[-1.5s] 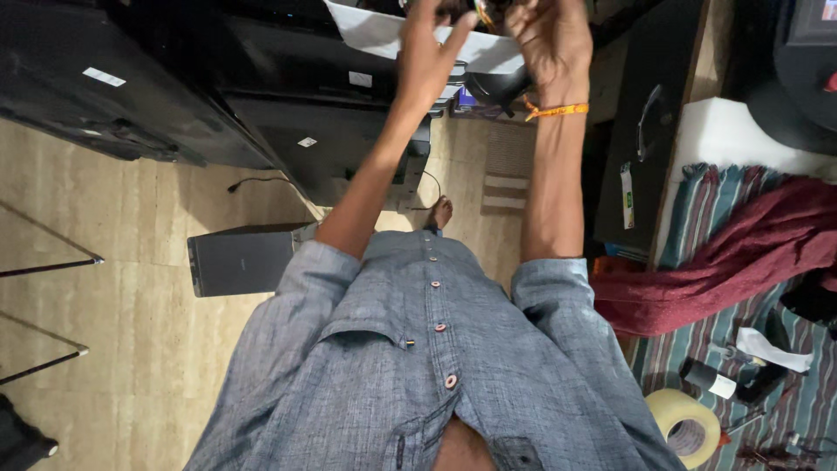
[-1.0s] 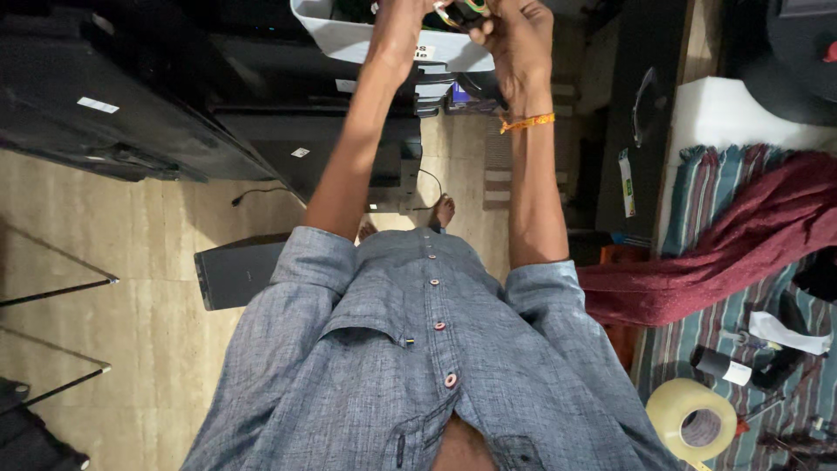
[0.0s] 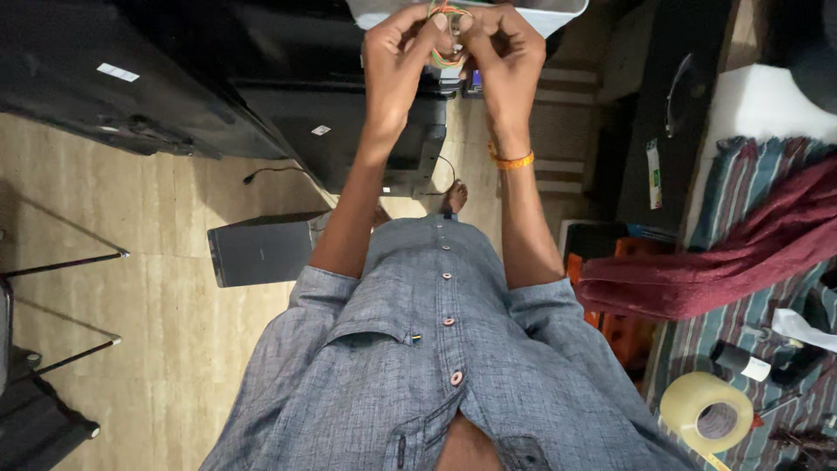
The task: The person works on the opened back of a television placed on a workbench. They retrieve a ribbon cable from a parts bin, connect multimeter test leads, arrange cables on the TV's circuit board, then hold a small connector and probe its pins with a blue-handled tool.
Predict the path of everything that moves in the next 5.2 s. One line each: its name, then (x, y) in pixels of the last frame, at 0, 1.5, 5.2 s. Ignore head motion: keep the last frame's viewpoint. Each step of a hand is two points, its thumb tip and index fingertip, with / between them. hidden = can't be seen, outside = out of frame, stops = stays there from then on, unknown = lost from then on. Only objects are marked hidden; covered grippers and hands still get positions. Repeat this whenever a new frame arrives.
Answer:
small green and orange wire harness: (449, 37) (495, 183) hidden
left hand: (440, 21)/(450, 14) (467, 166)/(467, 154) unknown
right hand: (469, 19)/(464, 25) (530, 211)/(525, 197) unknown

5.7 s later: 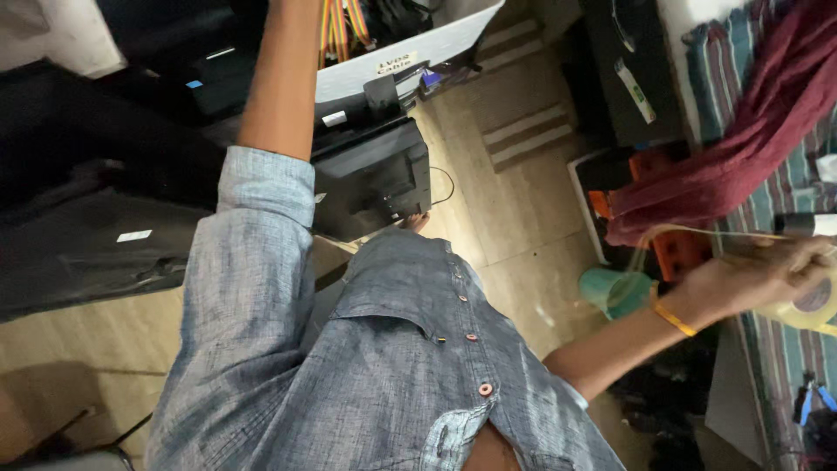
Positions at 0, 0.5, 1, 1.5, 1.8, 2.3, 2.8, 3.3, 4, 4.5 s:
multicolored ribbon cable: (693, 233) (630, 272) (618, 339) (643, 450) outside outside outside outside outside outside
red multimeter with yellow probes: hidden hidden hidden hidden hidden hidden outside outside (809, 317) outside
right hand: (801, 251)/(804, 248) (705, 312)/(694, 314) (649, 372)/(648, 374) outside outside outside outside outside (779, 289)/(808, 275) outside

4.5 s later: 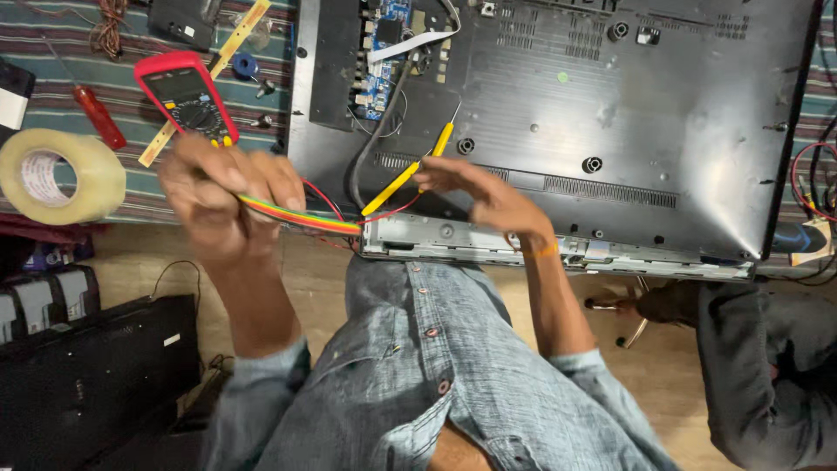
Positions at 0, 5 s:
multicolored ribbon cable: (294, 217) (504, 48)
left hand: (204, 201)/(230, 186) (378, 57)/(371, 48)
right hand: (465, 214)/(416, 159) (597, 71)/(606, 66)

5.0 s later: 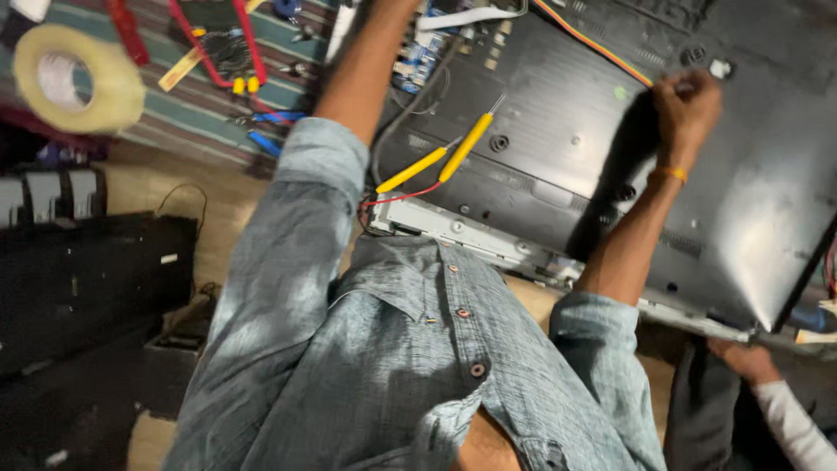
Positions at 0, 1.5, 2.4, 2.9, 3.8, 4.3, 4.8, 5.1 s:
multicolored ribbon cable: (575, 35) (575, 32) (556, 14) outside (550, 3) (544, 1) (540, 3) outside
right hand: (665, 82)/(676, 79) (653, 82)/(667, 84) (643, 74)/(663, 79) (654, 51)/(664, 68) (658, 42)/(664, 61) (662, 36)/(662, 67) (658, 60)/(667, 55) (664, 49)/(675, 51)

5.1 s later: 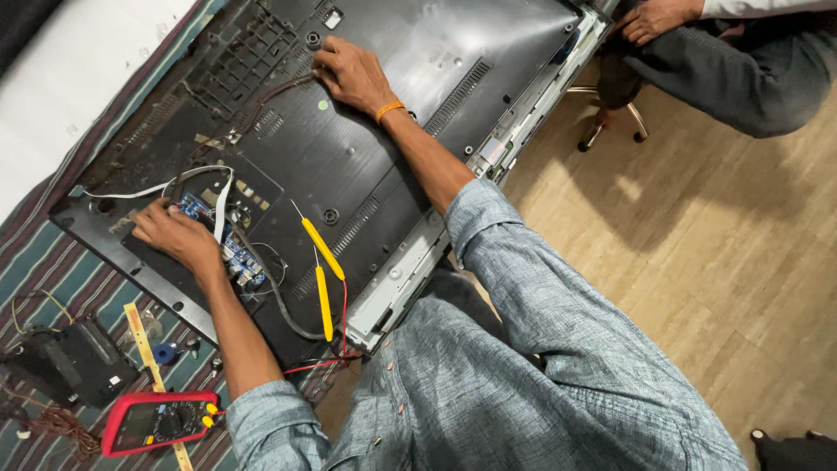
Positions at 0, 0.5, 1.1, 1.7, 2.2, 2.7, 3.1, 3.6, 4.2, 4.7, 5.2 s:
multicolored ribbon cable: (235, 137) (235, 137) (236, 135) (238, 133) (240, 143) (237, 141) (239, 139) (240, 138) (237, 141) (262, 130) (262, 131)
left hand: (172, 208)/(167, 197) (176, 209)/(174, 202) (179, 204)/(176, 197) (180, 206)/(176, 200) (180, 205)/(176, 203) (180, 207)/(175, 204) (180, 207)/(175, 204) (180, 210)/(174, 205) (178, 206)/(174, 202) (183, 195)/(178, 192) (169, 189)/(166, 184)
right hand: (309, 68)/(313, 60) (307, 69)/(311, 61) (311, 63)/(316, 57) (316, 62)/(317, 57) (320, 67)/(321, 54) (311, 76)/(313, 63) (312, 73)/(313, 64) (313, 70)/(312, 61) (313, 58)/(314, 51) (344, 48)/(325, 35) (336, 55)/(324, 42)

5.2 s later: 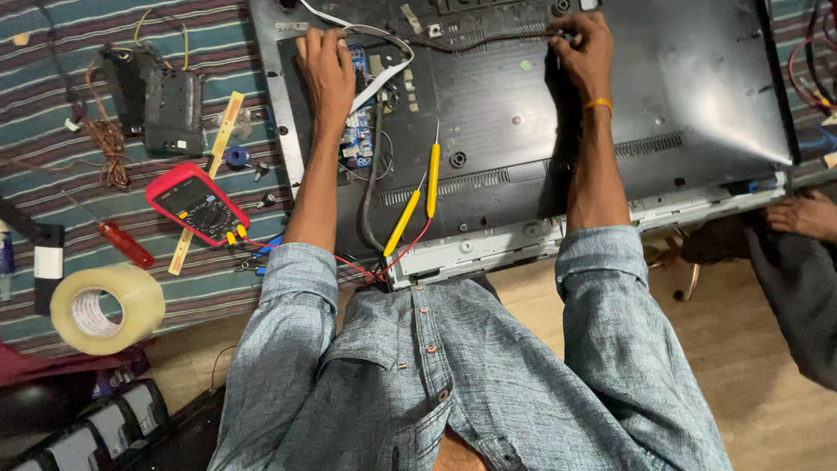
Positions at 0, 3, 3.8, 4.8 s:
left hand: (343, 32)/(344, 26) (346, 55)/(343, 46) (350, 48)/(346, 39) (351, 47)/(348, 40)

